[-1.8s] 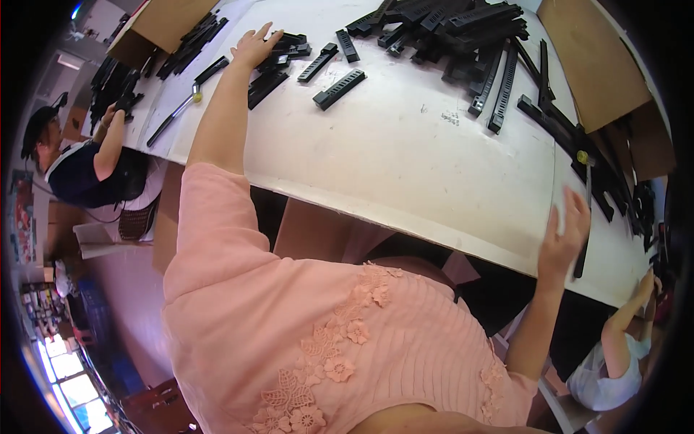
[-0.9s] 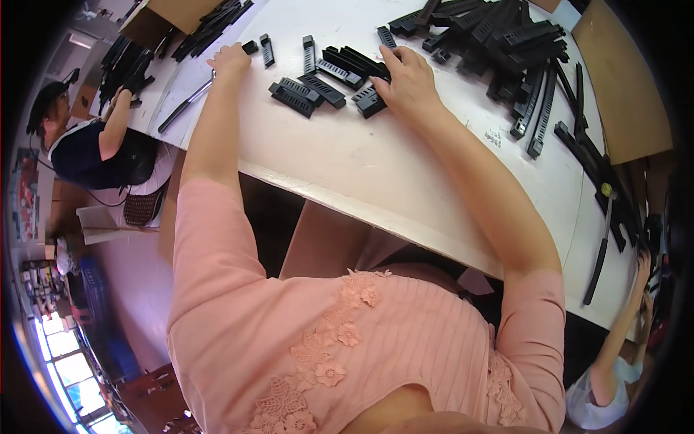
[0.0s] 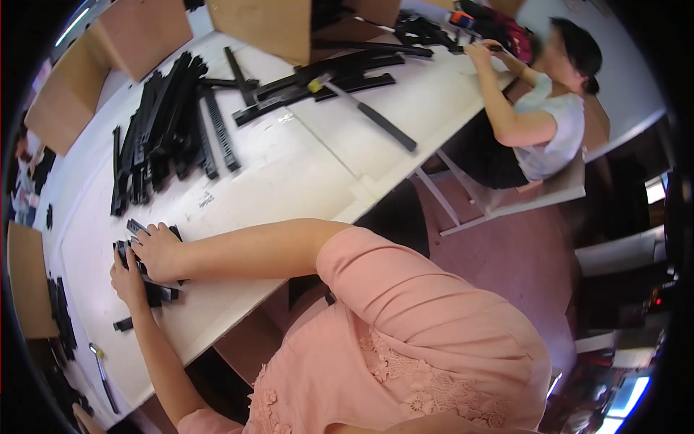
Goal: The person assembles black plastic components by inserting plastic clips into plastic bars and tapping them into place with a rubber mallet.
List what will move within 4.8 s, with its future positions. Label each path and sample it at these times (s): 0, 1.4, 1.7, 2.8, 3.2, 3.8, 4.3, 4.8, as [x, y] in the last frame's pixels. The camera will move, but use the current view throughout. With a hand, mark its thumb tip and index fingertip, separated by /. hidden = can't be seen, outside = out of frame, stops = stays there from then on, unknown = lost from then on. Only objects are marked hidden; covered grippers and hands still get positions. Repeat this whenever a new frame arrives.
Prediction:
bunch of black plastic clips: [146, 237] [421, 40] hidden hidden hidden hidden hidden hidden
bunch of black plastic clips: hidden [255, 218] [255, 218] [236, 213] [288, 129] hidden hidden hidden
short black plastic clip: hidden [178, 271] [178, 271] [100, 297] [115, 310] [118, 302] [121, 290] [119, 288]
left hand: [129, 249]/[116, 248] [180, 325]/[163, 313] [184, 311]/[167, 297] [118, 305]/[101, 299] [122, 307]/[114, 315] [129, 307]/[127, 313] [133, 301]/[113, 298] [131, 296]/[114, 293]
right hand: [152, 267]/[143, 247] [426, 52]/[425, 40] unknown

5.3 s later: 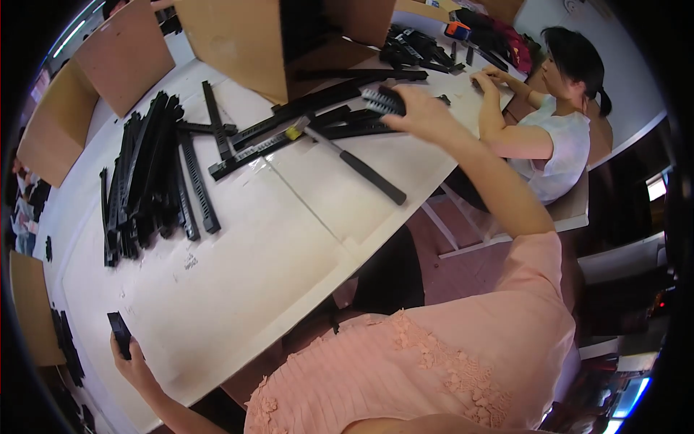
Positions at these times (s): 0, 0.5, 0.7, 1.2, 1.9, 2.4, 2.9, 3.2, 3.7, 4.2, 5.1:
rubber mallet with yellow tip: [345, 155] [345, 155] [345, 155] [345, 155] [345, 155] [345, 155] [344, 159] [342, 147] [393, 195] [353, 242] [290, 291]
long black plastic bar: [271, 144] [271, 144] [271, 144] [271, 144] [271, 144] [271, 144] [271, 144] [271, 144] [283, 146] [235, 238] [241, 268]
short black plastic clip: [120, 334] [262, 219] [332, 162] hidden hidden hidden hidden hidden hidden hidden hidden
small black plastic clip: [162, 316] [235, 224] [257, 213] [308, 189] [343, 66] hidden hidden hidden hidden hidden hidden
left hand: [130, 339]/[119, 327] [237, 240]/[243, 211] [334, 177]/[343, 166] [320, 157]/[328, 160] [334, 93]/[337, 89] [401, 191]/[405, 149] [328, 264]/[332, 237] [259, 200]/[258, 179] [245, 175]/[240, 164] [227, 283]/[219, 266] [225, 296]/[218, 285]
right hand: [386, 118]/[395, 89] [316, 142]/[295, 95] [351, 189]/[326, 155] [425, 62]/[426, 57] [390, 134]/[379, 101] [415, 44]/[410, 56] [368, 188]/[353, 153] [371, 169]/[359, 142] [410, 231]/[402, 200] [387, 268]/[373, 238] [342, 298]/[310, 282]

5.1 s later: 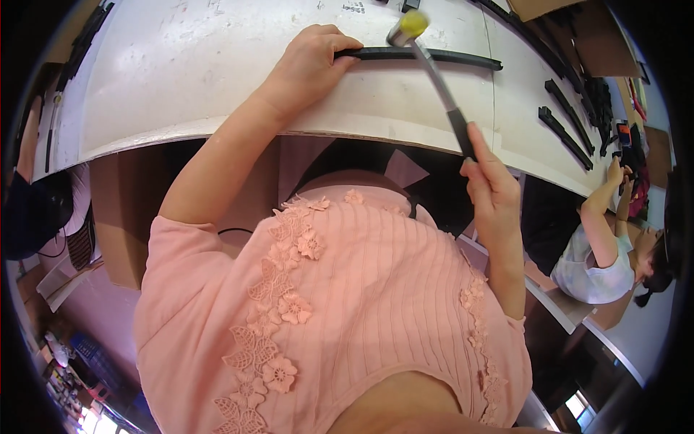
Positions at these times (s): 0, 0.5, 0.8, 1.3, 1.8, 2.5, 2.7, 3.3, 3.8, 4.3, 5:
rubber mallet with yellow tip: [453, 111] [506, 122] [532, 158] [562, 210] [547, 201] [488, 127] [478, 113] [475, 107] [538, 155] [550, 198] [539, 191]
long black plastic bar: [410, 53] [415, 16] hidden outside hidden hidden hidden hidden hidden hidden hidden
long black plastic bar: [566, 138] [566, 138] [566, 138] [566, 138] [563, 122] [467, 50] [462, 51] [463, 48] outside outside hidden
long black plastic bar: [571, 114] [571, 114] [571, 114] [571, 114] [571, 114] [571, 114] [571, 114] [571, 114] [571, 114] [571, 114] [545, 85]
left hand: [353, 59]/[358, 45] [335, 34]/[337, 21] outside outside [520, 84]/[536, 87] [397, 45]/[404, 33] [393, 46]/[399, 35] [394, 46]/[400, 36] outside outside [511, 70]/[513, 60]
right hand: [474, 164]/[476, 124] [502, 172]/[512, 140] [522, 196]/[535, 174] [540, 227]/[557, 217] [528, 226]/[544, 212] [488, 177]/[500, 146] [483, 164]/[493, 133] [489, 155]/[498, 121] [526, 192]/[541, 168] [533, 225]/[549, 210] [524, 218]/[539, 202]

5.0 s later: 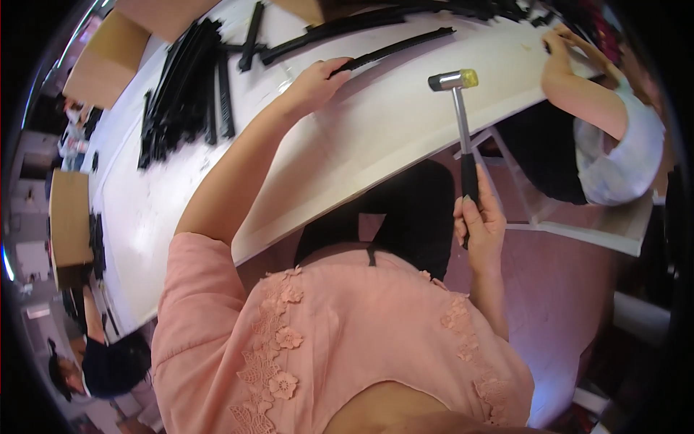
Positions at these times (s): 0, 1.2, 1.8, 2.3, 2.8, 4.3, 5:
rubber mallet with yellow tip: [467, 154] [356, 157] [326, 156] [309, 166] [302, 167] [447, 145] [353, 175]
long black plastic bar: [388, 50] [250, 141] [258, 144] [255, 142] [253, 136] hidden hidden
long black plastic bar: [331, 31] hidden hidden hidden hidden [339, 32] [267, 147]
left hand: [348, 77]/[348, 63] [240, 168]/[242, 158] [245, 172]/[242, 158] [246, 173]/[243, 160] [244, 171]/[240, 161] [282, 60]/[288, 47] [231, 184]/[228, 170]
right hand: [465, 200]/[476, 166] [381, 201]/[377, 163] [356, 206]/[339, 168] [349, 193]/[323, 164] [343, 198]/[324, 166] [453, 191]/[458, 158] [378, 218]/[371, 179]

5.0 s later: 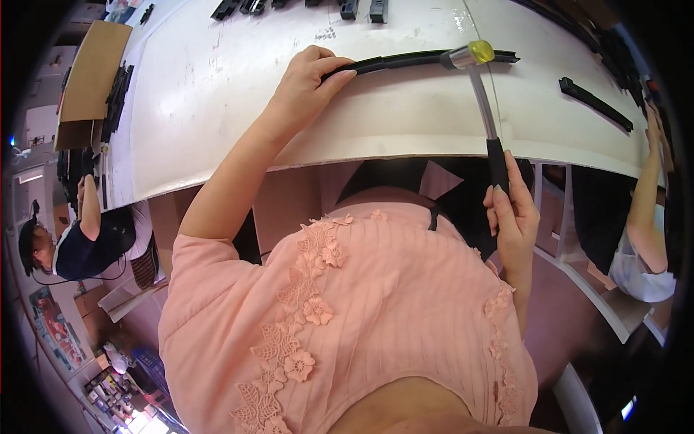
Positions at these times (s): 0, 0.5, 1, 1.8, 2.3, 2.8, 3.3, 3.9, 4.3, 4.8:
rubber mallet with yellow tip: [493, 139] [487, 135] [473, 131] [474, 109] [449, 117] [537, 154] [521, 179] [501, 195] [512, 186] [487, 150]
long black plastic bar: [418, 59] [407, 61] [406, 60] [407, 62] [417, 58] outside outside hidden hidden hidden
short black plastic clip: hidden hidden hidden hidden hidden hidden [549, 80] [549, 80] [439, 38] hidden
left hand: [349, 74]/[349, 57] [345, 86]/[349, 56] [344, 83]/[344, 68] [350, 84]/[353, 70] [349, 86]/[350, 75] outside outside [528, 89]/[554, 92] [417, 42]/[428, 28] [113, 118]/[97, 117]
right hand: [498, 192]/[507, 153] [493, 190]/[501, 151] [484, 189]/[491, 146] [488, 175]/[489, 129] [471, 171]/[469, 131] [527, 202]/[543, 170] [510, 223]/[528, 193] [491, 237]/[513, 207] [497, 229]/[513, 203] [484, 198]/[502, 160]

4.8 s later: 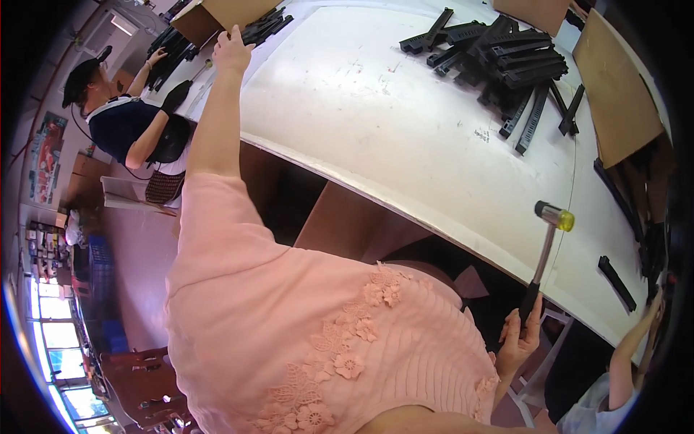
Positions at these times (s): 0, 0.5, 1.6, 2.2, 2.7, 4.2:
rubber mallet with yellow tip: [535, 282] [529, 293] [562, 343] [544, 282] [562, 268] [589, 205]
long black plastic bar: [618, 283] [618, 283] [605, 255] [555, 210] [547, 203] [527, 24]
left hand: [258, 44]/[247, 29] [484, 114]/[497, 109] [588, 223]/[590, 227] [510, 181]/[521, 176] [502, 182]/[512, 177] [485, 19]/[480, 19]
right hand: [515, 315]/[539, 294] [509, 324]/[532, 304] [534, 358]/[555, 351] [528, 317]/[546, 296] [539, 309]/[561, 284] [584, 239]/[590, 220]

